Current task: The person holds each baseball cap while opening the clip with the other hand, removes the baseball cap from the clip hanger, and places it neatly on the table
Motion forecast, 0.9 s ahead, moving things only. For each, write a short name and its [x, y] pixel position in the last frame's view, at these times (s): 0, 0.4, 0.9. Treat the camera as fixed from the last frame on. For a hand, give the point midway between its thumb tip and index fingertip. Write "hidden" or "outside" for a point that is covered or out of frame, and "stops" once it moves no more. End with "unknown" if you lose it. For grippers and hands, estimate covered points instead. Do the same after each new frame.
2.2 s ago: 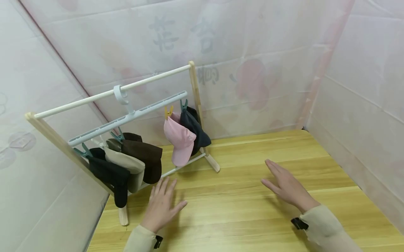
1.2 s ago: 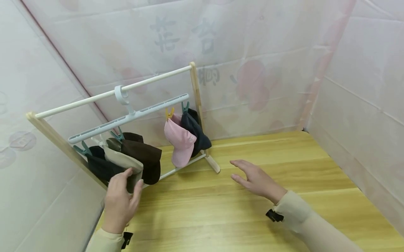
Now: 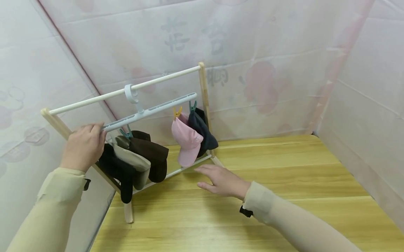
left hand: [107, 127] [109, 128] [74, 122]
right hand: [202, 179] [202, 164] [211, 112]

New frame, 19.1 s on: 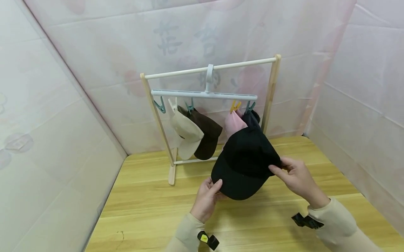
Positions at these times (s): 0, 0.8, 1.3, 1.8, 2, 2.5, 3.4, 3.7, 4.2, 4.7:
black baseball cap: [246, 162] [243, 173] [239, 180] [249, 189] [254, 190] [268, 187] [269, 183] stops
left hand: [228, 179] [221, 179] [225, 185] [237, 195] [243, 194] [254, 195] [249, 195] stops
right hand: [276, 167] [271, 159] [263, 166] [270, 171] [275, 171] [288, 167] [289, 166] [289, 168] stops

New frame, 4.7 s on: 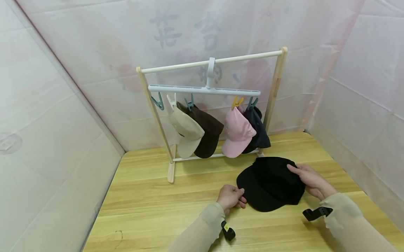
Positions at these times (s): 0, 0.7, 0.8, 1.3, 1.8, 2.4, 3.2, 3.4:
left hand: [251, 195] [251, 195] [251, 194] [250, 194] [248, 191] [249, 171] [252, 160] [253, 158]
right hand: [293, 168] [296, 168] [300, 168] [304, 161] [301, 153] [280, 131] [263, 101] [261, 98]

